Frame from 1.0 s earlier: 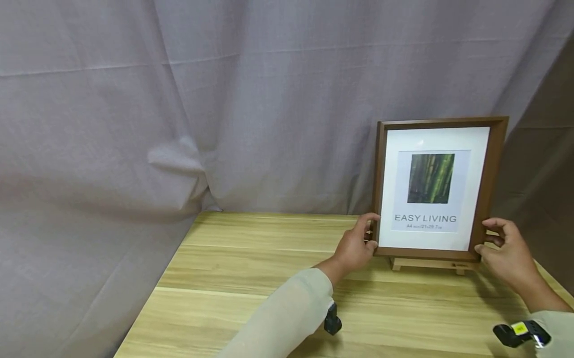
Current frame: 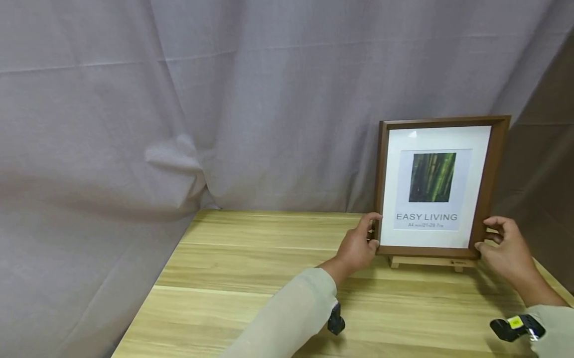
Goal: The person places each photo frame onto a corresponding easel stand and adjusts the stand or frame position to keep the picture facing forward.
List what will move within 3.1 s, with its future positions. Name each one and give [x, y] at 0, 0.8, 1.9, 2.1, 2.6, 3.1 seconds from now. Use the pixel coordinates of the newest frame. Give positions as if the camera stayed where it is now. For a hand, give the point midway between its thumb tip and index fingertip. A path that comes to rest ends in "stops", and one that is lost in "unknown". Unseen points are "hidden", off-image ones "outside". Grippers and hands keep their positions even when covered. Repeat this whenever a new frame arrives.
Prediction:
left hand: [387, 228] [387, 227] [384, 240] stops
right hand: [488, 233] [491, 238] [484, 244] stops

